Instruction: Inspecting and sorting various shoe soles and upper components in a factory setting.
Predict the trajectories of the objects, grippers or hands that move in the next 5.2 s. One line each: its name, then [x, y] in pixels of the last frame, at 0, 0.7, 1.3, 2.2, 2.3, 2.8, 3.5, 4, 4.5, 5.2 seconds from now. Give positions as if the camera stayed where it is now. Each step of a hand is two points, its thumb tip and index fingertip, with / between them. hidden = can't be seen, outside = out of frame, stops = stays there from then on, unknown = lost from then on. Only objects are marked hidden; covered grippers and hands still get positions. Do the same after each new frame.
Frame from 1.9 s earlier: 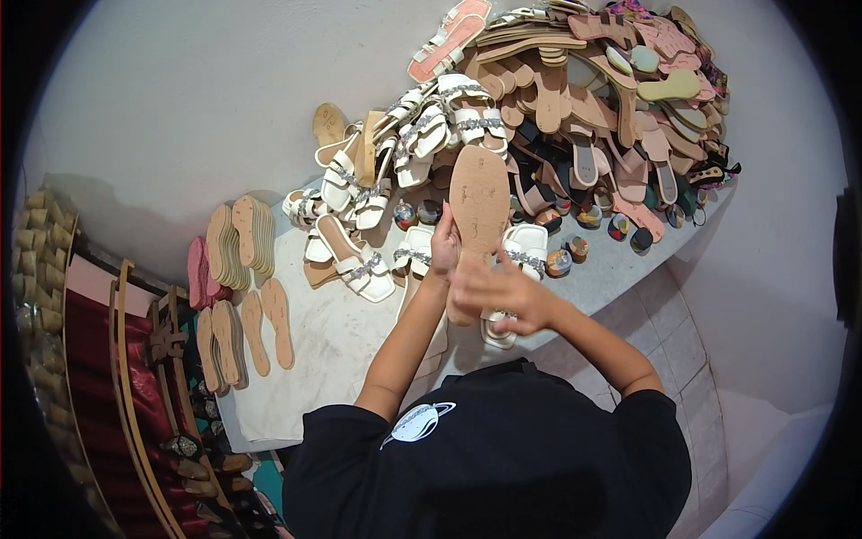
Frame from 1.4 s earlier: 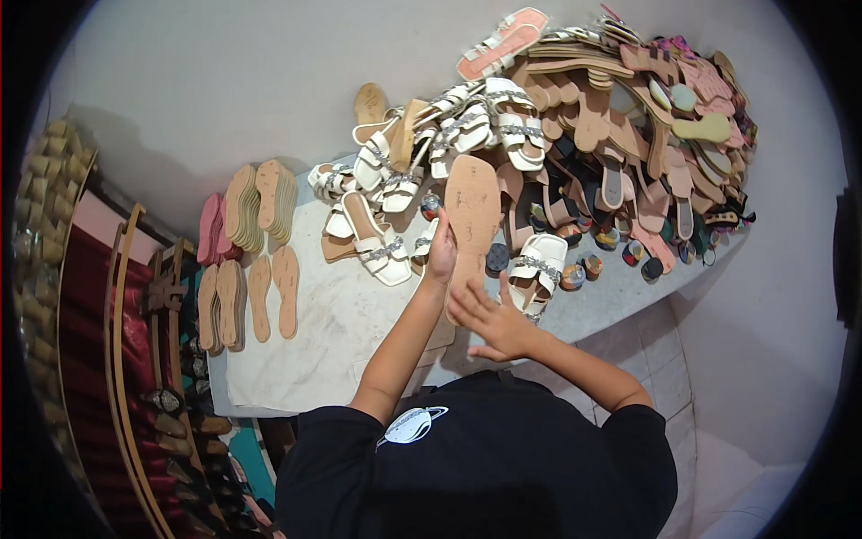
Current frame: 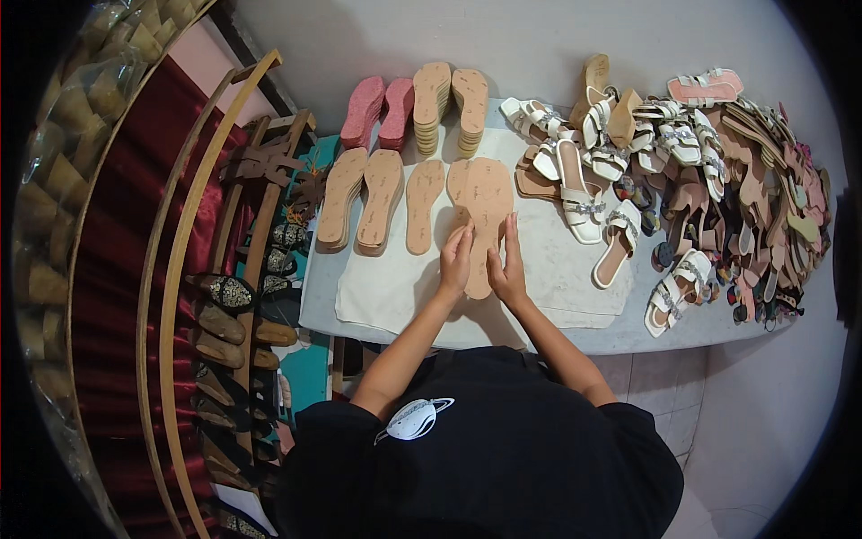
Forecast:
tan printed shoe sole: [485, 226] [463, 204] stops
left hand: [466, 232]/[472, 220] [456, 218]/[456, 210] unknown
right hand: [493, 250]/[510, 218] [471, 221]/[481, 195] [468, 230]/[473, 206] [469, 230]/[475, 208] [468, 231]/[474, 209] [505, 236]/[507, 218] [638, 271]/[646, 257] [703, 262]/[710, 250] [727, 220]/[737, 200] [738, 217]/[741, 201]

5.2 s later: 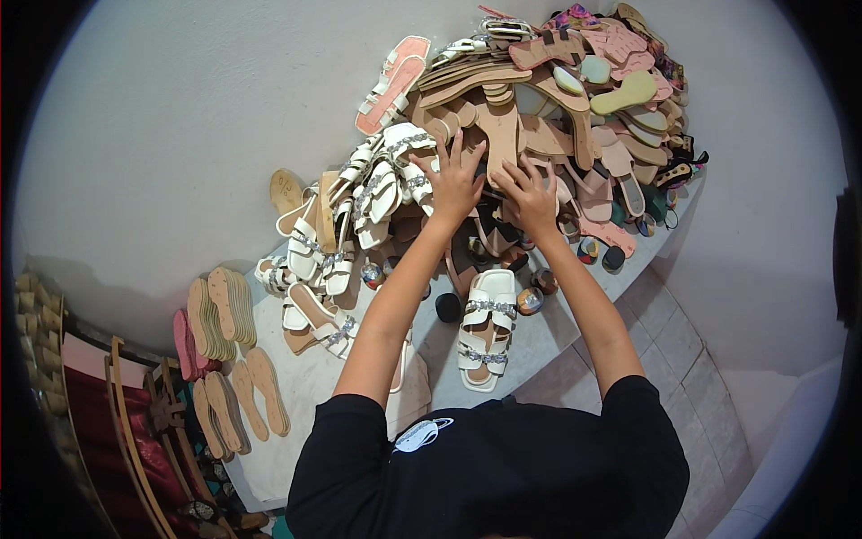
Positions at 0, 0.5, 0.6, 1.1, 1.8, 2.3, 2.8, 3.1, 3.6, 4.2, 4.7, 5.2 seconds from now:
tan printed shoe sole: [501, 141] [504, 217] [498, 236] [460, 319] [363, 358] [305, 378] [270, 408] [262, 410] [258, 392] [258, 387] stops
left hand: [482, 177]/[483, 146] [473, 195]/[479, 177] [466, 202]/[472, 193] [435, 286]/[433, 288] [335, 327]/[333, 335] [287, 358]/[285, 359] [254, 392]/[252, 392] [250, 396]/[248, 395] [256, 387]/[247, 372] [269, 394]/[244, 372] unknown
right hand: [507, 193]/[495, 176] [508, 293]/[501, 279] [496, 317]/[494, 298] [449, 269]/[437, 213] [401, 417]/[368, 407] [363, 446]/[337, 427] [297, 434]/[281, 400] [285, 406]/[270, 383] [289, 394]/[270, 371] stops

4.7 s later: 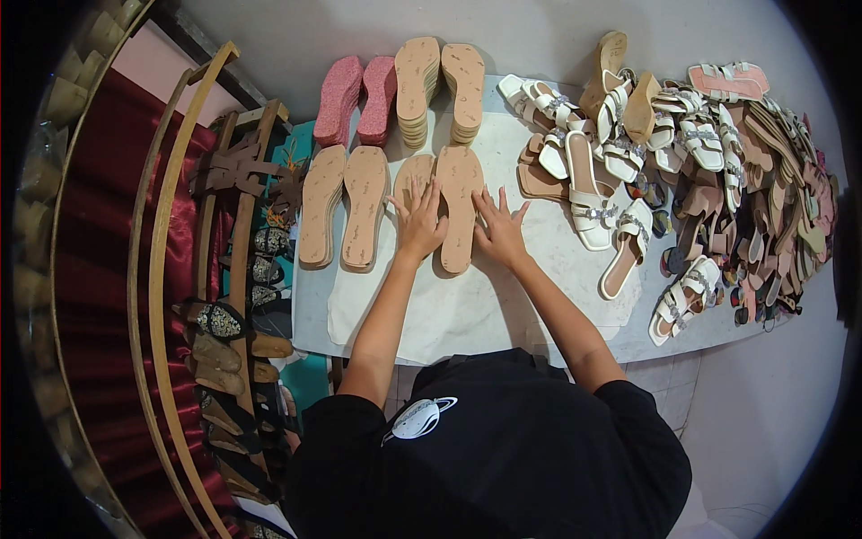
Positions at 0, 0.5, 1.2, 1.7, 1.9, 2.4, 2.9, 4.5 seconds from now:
right hand: [476, 229]/[476, 192] [477, 231]/[477, 194] [470, 236]/[484, 207] [470, 228]/[487, 201] [469, 225]/[487, 199] [468, 228]/[489, 202] [491, 236]/[501, 212] [754, 230]/[764, 219]

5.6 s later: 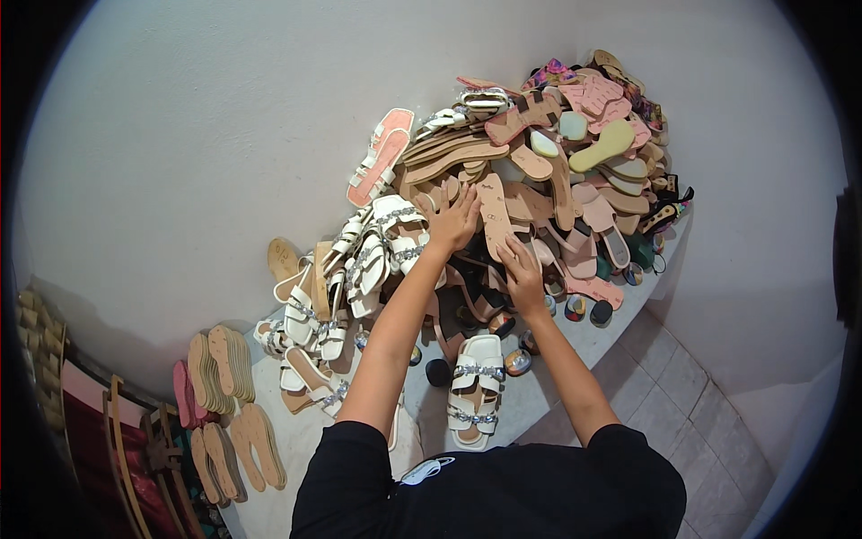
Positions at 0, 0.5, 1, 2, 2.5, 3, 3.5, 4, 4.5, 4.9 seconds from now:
tan shoe sole with dark logos: [494, 216] [481, 282] [435, 368] [307, 420] [279, 453] [261, 451] [266, 440] [268, 442] stops
left hand: [477, 207]/[470, 187] [441, 249]/[419, 232] [418, 328]/[408, 305] [274, 396]/[263, 384] [248, 432]/[238, 424] [238, 436]/[237, 427] [253, 431]/[246, 420] [255, 432]/[246, 421] [260, 433]/[252, 423] [262, 432]/[252, 424]
right hand: [507, 267]/[499, 248] [502, 352]/[496, 338] [435, 341]/[426, 294] [343, 467]/[313, 439] [307, 455]/[280, 443] [280, 460]/[260, 435] [287, 447]/[270, 422] [293, 447]/[273, 423] stops

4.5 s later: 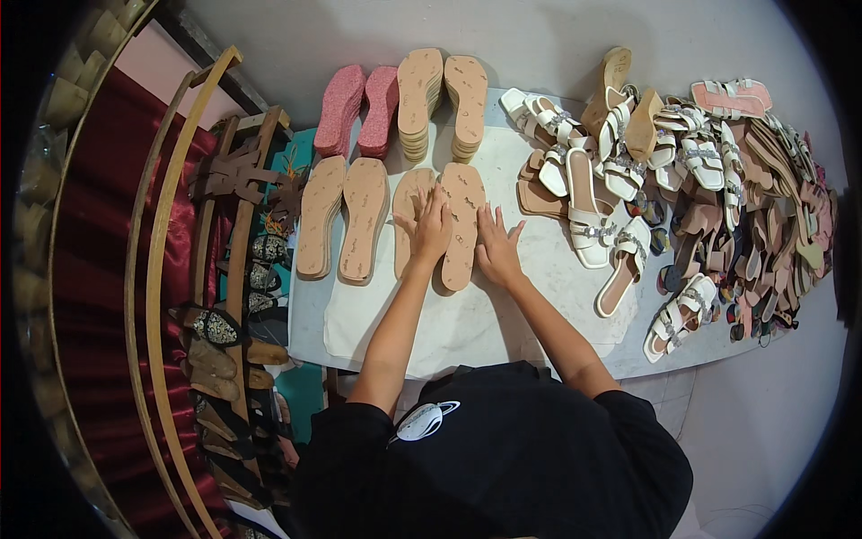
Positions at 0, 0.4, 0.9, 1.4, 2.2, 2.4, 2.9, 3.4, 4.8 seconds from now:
tan printed shoe sole: [777, 166] [777, 166] [777, 166] [777, 166] [777, 166] [777, 166] [777, 166] [767, 205] [703, 279]
left hand: [448, 205]/[436, 186] [450, 206]/[433, 188] [467, 209]/[456, 185] [605, 254]/[613, 233] [741, 248]/[749, 234] [755, 225]/[762, 212] [767, 207]/[776, 189] [757, 189]/[753, 164] [713, 261]/[710, 243]
right hand: [481, 248]/[484, 208] [481, 246]/[481, 210] [503, 242]/[500, 216] [611, 269]/[620, 251] [740, 266]/[748, 255] [762, 243]/[770, 232] [792, 201]/[793, 193] [767, 240]/[774, 236] [683, 339]/[687, 311]

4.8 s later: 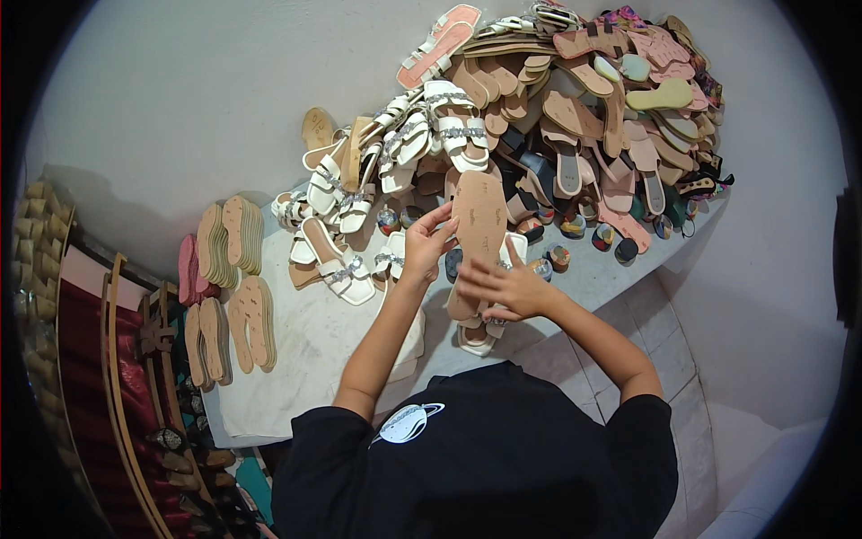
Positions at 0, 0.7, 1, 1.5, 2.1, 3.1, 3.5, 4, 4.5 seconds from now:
tan printed shoe sole: [478, 243] [422, 248] [362, 275] [276, 327] [253, 321] [261, 316] stops
left hand: [456, 221]/[452, 204] [386, 225]/[383, 211] [327, 259]/[325, 247] [247, 317]/[249, 311] [236, 310]/[237, 302] [256, 311]/[247, 298] [258, 311]/[251, 299] [256, 313]/[250, 301] [263, 313]/[257, 303]
right hand: [483, 317]/[460, 287] [443, 340]/[424, 318] [404, 328]/[380, 320] [306, 332]/[279, 311] [271, 326]/[256, 303] [284, 319]/[271, 300] [285, 319]/[273, 300] [287, 321]/[274, 303] [277, 325]/[280, 302]

